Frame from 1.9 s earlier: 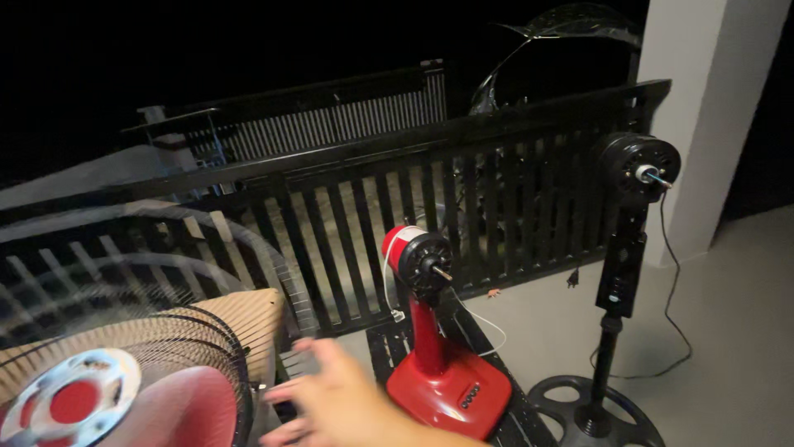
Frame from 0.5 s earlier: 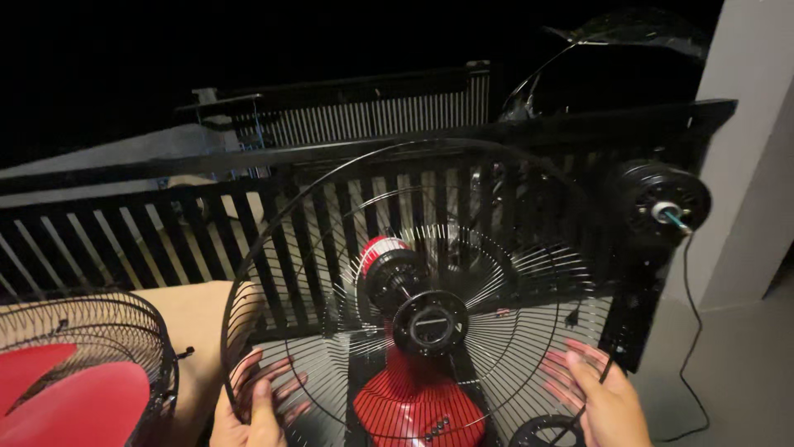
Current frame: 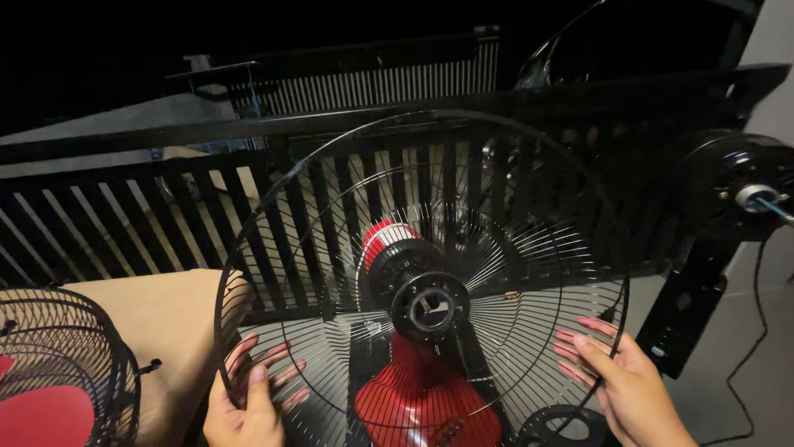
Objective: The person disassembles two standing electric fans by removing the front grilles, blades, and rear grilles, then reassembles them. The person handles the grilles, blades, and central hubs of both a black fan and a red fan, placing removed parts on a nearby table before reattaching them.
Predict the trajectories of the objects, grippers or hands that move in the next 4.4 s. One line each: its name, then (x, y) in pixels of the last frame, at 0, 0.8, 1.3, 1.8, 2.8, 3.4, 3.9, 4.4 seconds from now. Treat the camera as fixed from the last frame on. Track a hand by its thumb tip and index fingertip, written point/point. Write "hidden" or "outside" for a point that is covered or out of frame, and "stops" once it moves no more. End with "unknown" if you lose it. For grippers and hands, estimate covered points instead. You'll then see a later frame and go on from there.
black wire rear fan grille: (431, 307) (450, 323) (424, 310) (408, 288) (403, 289) (400, 281) (405, 281) (401, 288)
left hand: (258, 369)/(251, 342) (238, 390)/(231, 355) (235, 368)/(230, 338) (259, 340)/(254, 316) (258, 328)/(253, 305) (263, 330)/(260, 313) outside outside
right hand: (584, 336)/(577, 322) (626, 370)/(618, 358) (587, 351)/(575, 342) (537, 329)/(532, 315) (406, 327)/(411, 261) (402, 300)/(401, 275) (403, 301)/(406, 277) (397, 310)/(395, 283)

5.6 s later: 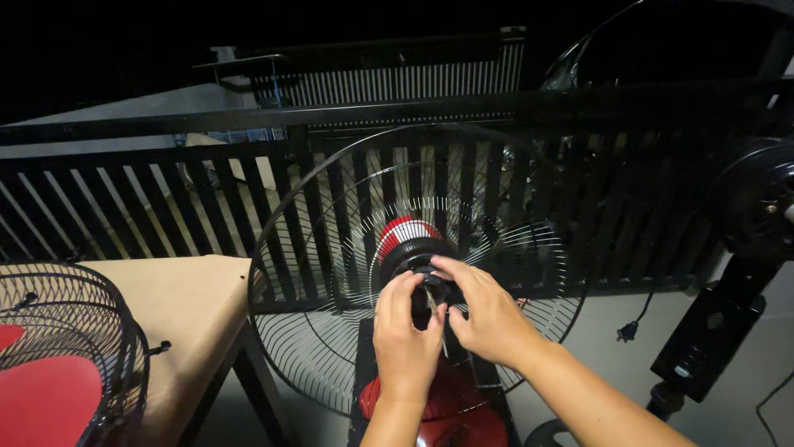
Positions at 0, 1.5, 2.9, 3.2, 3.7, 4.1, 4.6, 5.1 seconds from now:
left hand: (437, 305)/(416, 275) (409, 302)/(395, 274) (426, 305)/(400, 271) (427, 306)/(402, 275) (416, 304)/(396, 276) (430, 302)/(404, 274) (421, 304)/(414, 260) (437, 300)/(418, 263)
right hand: (452, 309)/(437, 257) (446, 315)/(453, 278) (448, 314)/(436, 272) (451, 317)/(448, 277) (451, 314)/(445, 266) (452, 344)/(451, 334) (453, 323)/(453, 313) (463, 339)/(462, 329)

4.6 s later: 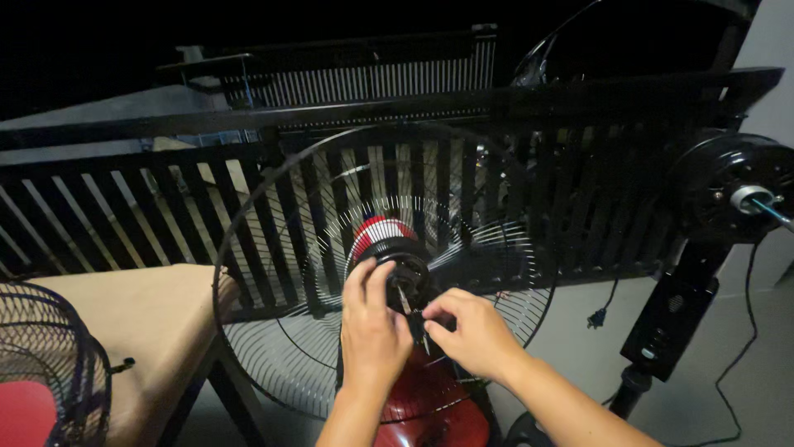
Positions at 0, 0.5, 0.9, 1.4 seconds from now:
left hand: (395, 308)/(385, 263) (411, 304)/(390, 266) (402, 305)/(397, 262) (416, 297)/(399, 268)
right hand: (430, 327)/(429, 316) (440, 342)/(439, 332) (436, 355)/(433, 330) (439, 328)/(431, 276)

